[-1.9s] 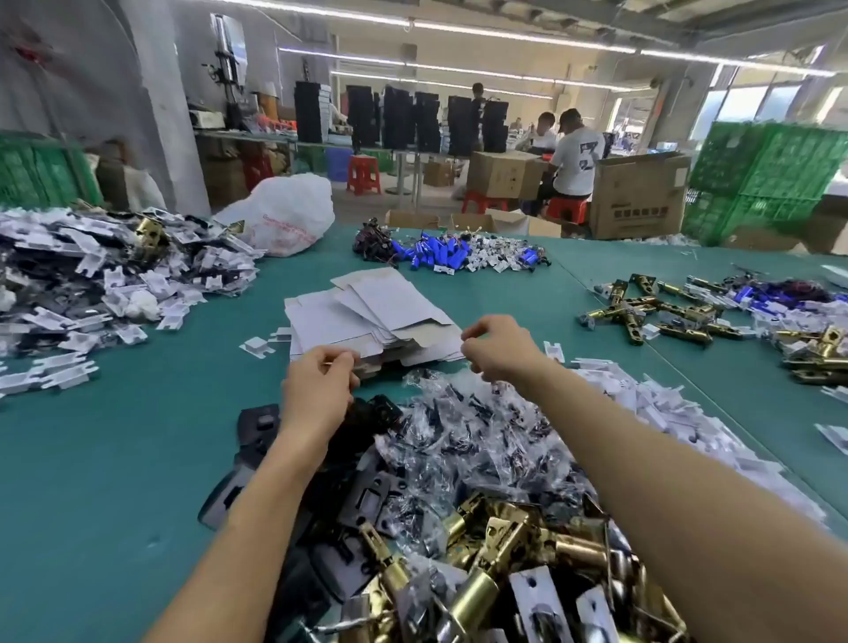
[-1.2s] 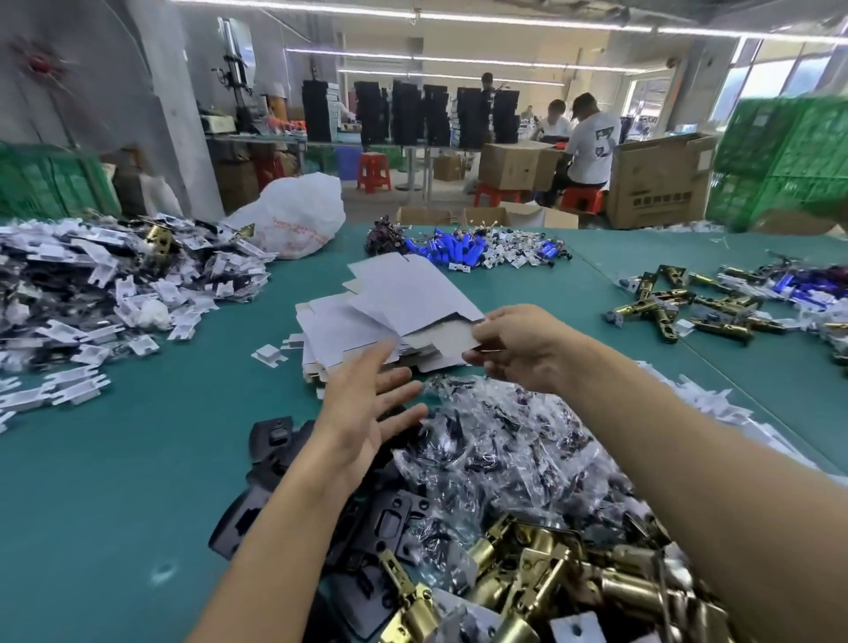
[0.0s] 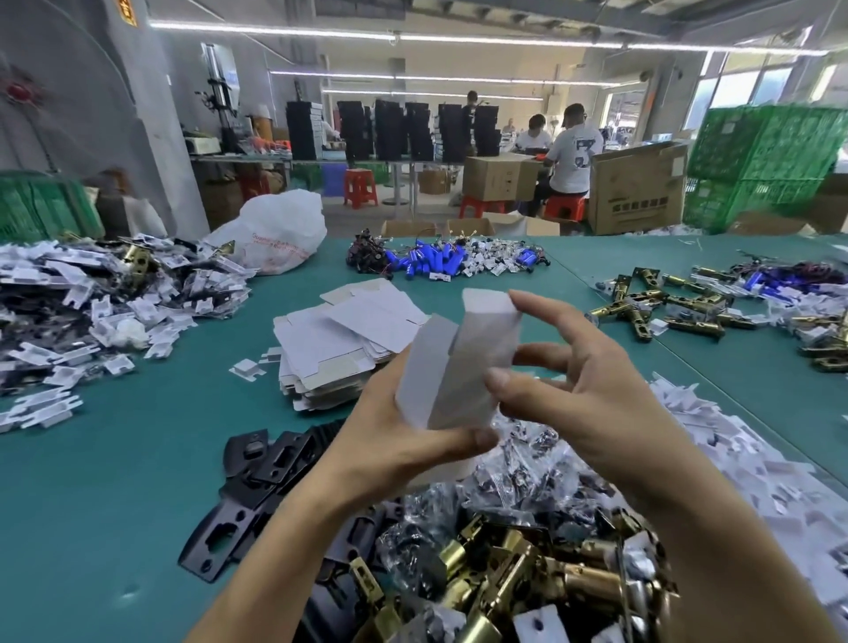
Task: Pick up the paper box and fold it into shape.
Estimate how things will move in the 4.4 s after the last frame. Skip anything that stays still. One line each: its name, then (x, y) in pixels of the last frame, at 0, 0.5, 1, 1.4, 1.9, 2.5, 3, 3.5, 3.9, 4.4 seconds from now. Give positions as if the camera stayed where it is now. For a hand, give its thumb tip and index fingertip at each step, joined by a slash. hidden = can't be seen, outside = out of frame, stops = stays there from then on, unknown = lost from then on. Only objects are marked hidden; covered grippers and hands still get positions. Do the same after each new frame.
white paper box: (457, 378) (472, 376) (438, 360) (449, 385) (451, 404) (442, 431) (449, 440) (458, 443) (456, 451) (448, 455)
left hand: (494, 430)/(473, 355) (513, 451)/(435, 302) (472, 404)/(395, 312) (482, 404)/(429, 335) (484, 408)/(440, 334) (487, 415)/(423, 348) (496, 436)/(433, 401) (498, 433)/(429, 371) (456, 385)/(440, 342) (457, 383)/(448, 381)
right hand: (488, 383)/(504, 286) (463, 382)/(475, 332) (433, 396)/(465, 334) (455, 387)/(459, 326) (475, 377)/(486, 347) (473, 405)/(481, 379) (489, 380)/(483, 384) (486, 377)/(488, 357) (483, 388)/(482, 379) (472, 417)/(460, 389)

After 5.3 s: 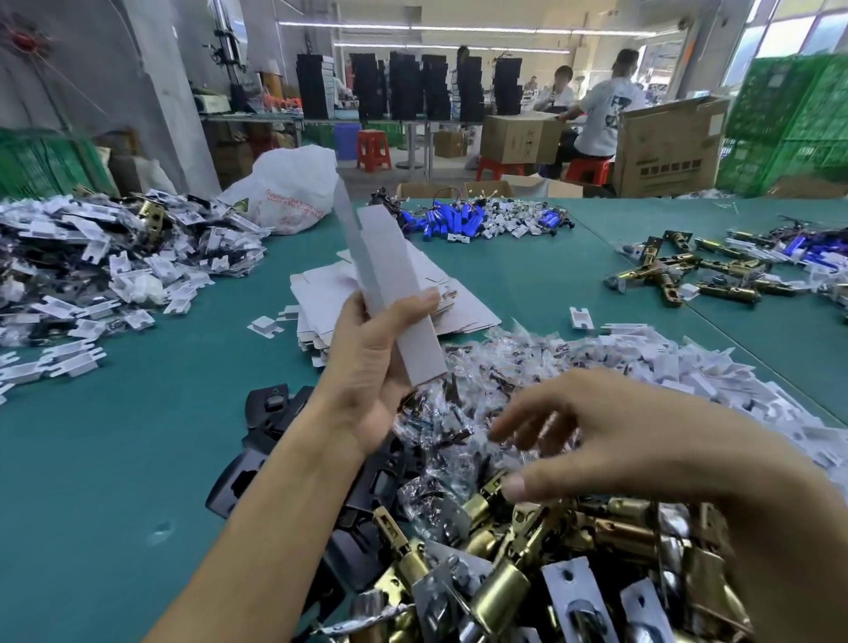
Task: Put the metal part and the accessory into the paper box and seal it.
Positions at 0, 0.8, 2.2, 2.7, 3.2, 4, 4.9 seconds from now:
white paper box: (398, 298) (428, 319) (477, 352) (402, 321) (433, 331) (458, 339) (477, 352)
brass door latch: (505, 579) (551, 291) hidden hidden hidden (456, 313) hidden
left hand: (445, 302)/(410, 285) (482, 366)/(425, 294) (521, 407)/(488, 314) (462, 327)/(420, 271) (489, 356)/(458, 294) (512, 418)/(482, 317) (531, 425)/(500, 309)
right hand: (493, 488)/(479, 442) (623, 276)/(604, 260) (555, 281)/(542, 309) (616, 330)/(594, 327) (640, 375)/(605, 371) (676, 385)/(670, 373) (494, 265)/(490, 247)

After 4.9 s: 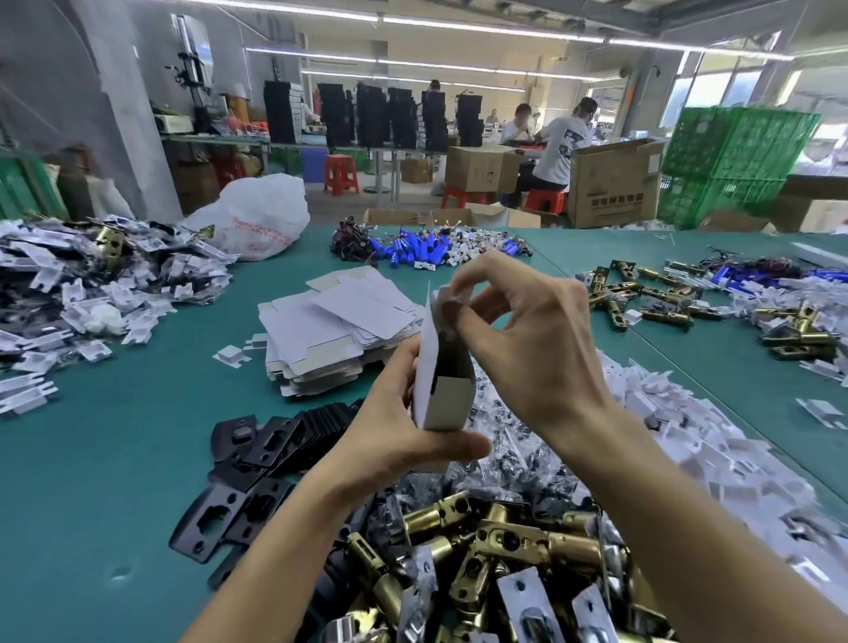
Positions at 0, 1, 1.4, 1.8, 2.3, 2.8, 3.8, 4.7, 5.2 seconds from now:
white paper box: (441, 382) (334, 350) (312, 341) (317, 328) (384, 370) (402, 414) (385, 393) (392, 390) (399, 401)
black metal strike plate: hidden hidden hidden hidden (487, 307) (440, 366) hidden hidden hidden
small clear bag of screws: hidden hidden hidden hidden hidden hidden hidden (479, 365) (419, 329)
left hand: (490, 449)/(462, 340) (398, 357)/(341, 319) (363, 340)/(314, 308) (383, 357)/(320, 301) (426, 426)/(399, 339) (423, 476)/(451, 385) (412, 437)/(422, 364) (421, 443)/(426, 363) (432, 456)/(445, 360)
right hand: (455, 303)/(450, 288) (405, 414)/(416, 413) (322, 512)/(332, 464) (326, 501)/(321, 473) (508, 316)/(490, 293) (454, 356)/(429, 343) (456, 312)/(452, 315) (487, 360)/(505, 356) (414, 350)/(415, 318)

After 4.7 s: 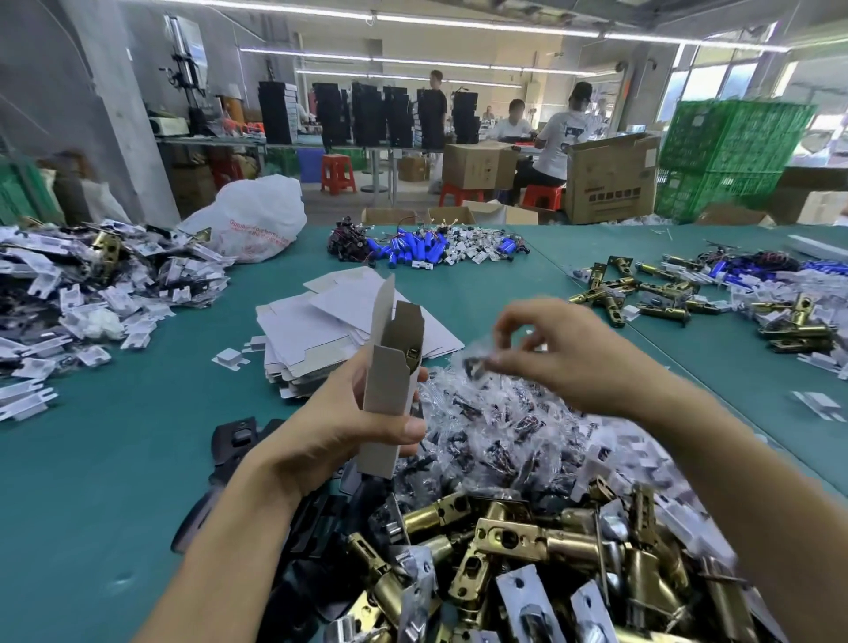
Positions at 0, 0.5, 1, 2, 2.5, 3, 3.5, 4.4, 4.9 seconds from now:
white paper box: (390, 391) (396, 403) (401, 401) (408, 393) (453, 410) (456, 419) (456, 423) (457, 429) (442, 392)
small clear bag of screws: (476, 365) (414, 330) hidden hidden hidden hidden hidden hidden hidden
left hand: (419, 444)/(423, 363) (430, 457)/(442, 360) (435, 453)/(449, 364) (346, 326)/(456, 346) (442, 375)/(424, 334) (443, 393)/(439, 372) (447, 392)/(411, 360) (445, 399)/(440, 374) (463, 399)/(426, 310)
right hand: (484, 360)/(501, 355) (410, 352)/(411, 320) (411, 350)/(462, 388) (443, 366)/(434, 317) (473, 400)/(473, 366) (484, 330)/(493, 304) (465, 374)/(461, 361) (473, 402)/(456, 379) (475, 370)/(465, 342)

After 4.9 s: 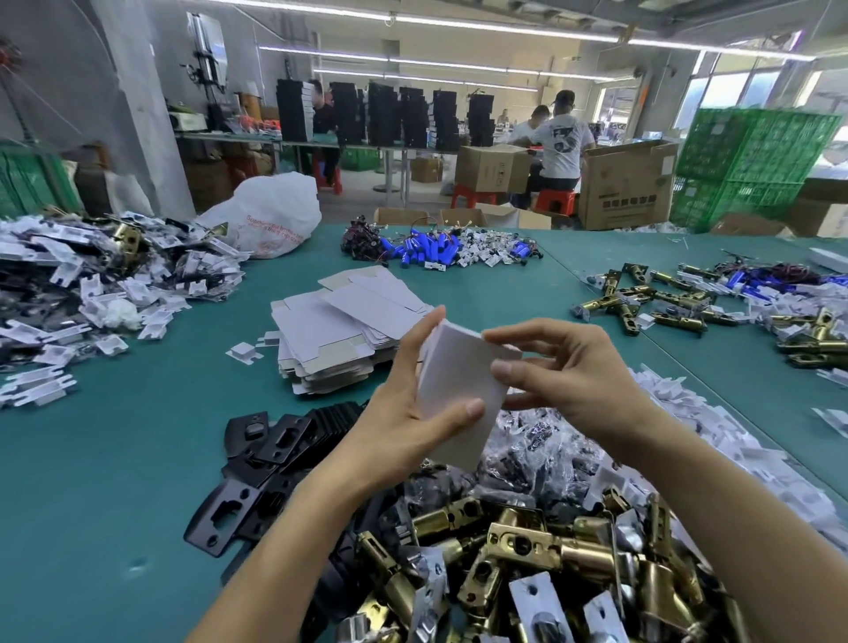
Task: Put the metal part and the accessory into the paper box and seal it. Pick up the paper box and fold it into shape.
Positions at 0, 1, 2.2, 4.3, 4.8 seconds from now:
white paper box: (458, 394) (219, 375) (245, 388) stops
white paper box: (374, 302) (374, 302) (372, 291) (444, 410) (412, 412)
left hand: (479, 402)/(445, 312) (204, 370)/(196, 377) (369, 307)/(348, 285) (449, 460)/(476, 387) unknown
right hand: (493, 374)/(484, 344) (494, 423)/(480, 402) (488, 428)/(478, 412) (473, 393)/(488, 332) (470, 394)/(483, 359)

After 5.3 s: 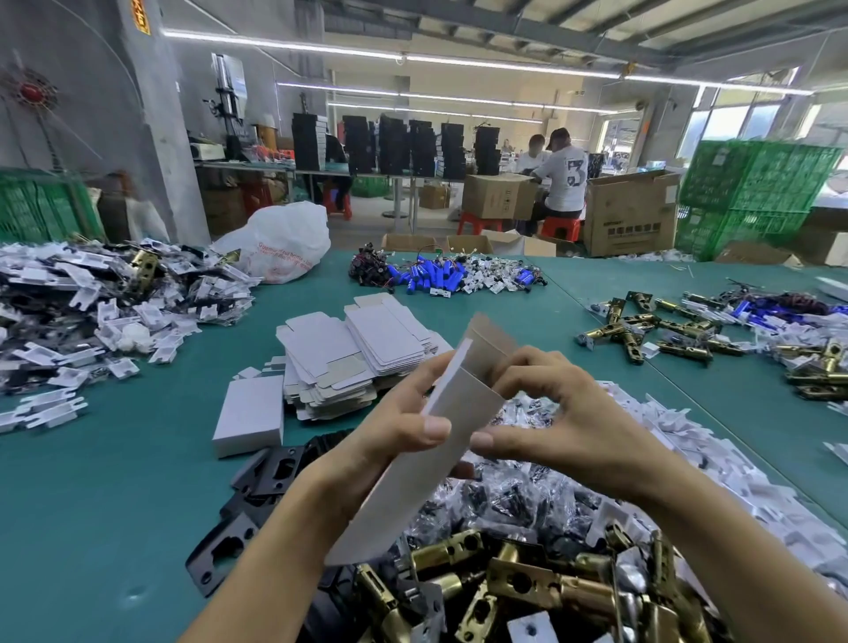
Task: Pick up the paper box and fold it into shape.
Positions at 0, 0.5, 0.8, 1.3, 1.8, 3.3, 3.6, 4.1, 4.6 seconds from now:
white paper box: (424, 444) (450, 431) (449, 439) (458, 433) (459, 449) (460, 454) stops
left hand: (482, 439)/(479, 374) (471, 424)/(458, 350) (465, 402)/(452, 349) (482, 409)/(398, 303) (484, 413)/(451, 385) (483, 417)/(437, 353) (485, 416)/(438, 359) (482, 413)/(437, 360) (481, 403)/(445, 366)
right hand: (470, 443)/(479, 422) (486, 423)/(495, 337) (483, 420)/(475, 362) (491, 413)/(479, 360) (484, 434)/(488, 398) (479, 381)/(472, 370) (468, 385)/(480, 381) (471, 390)/(474, 388) (497, 392)/(484, 384)

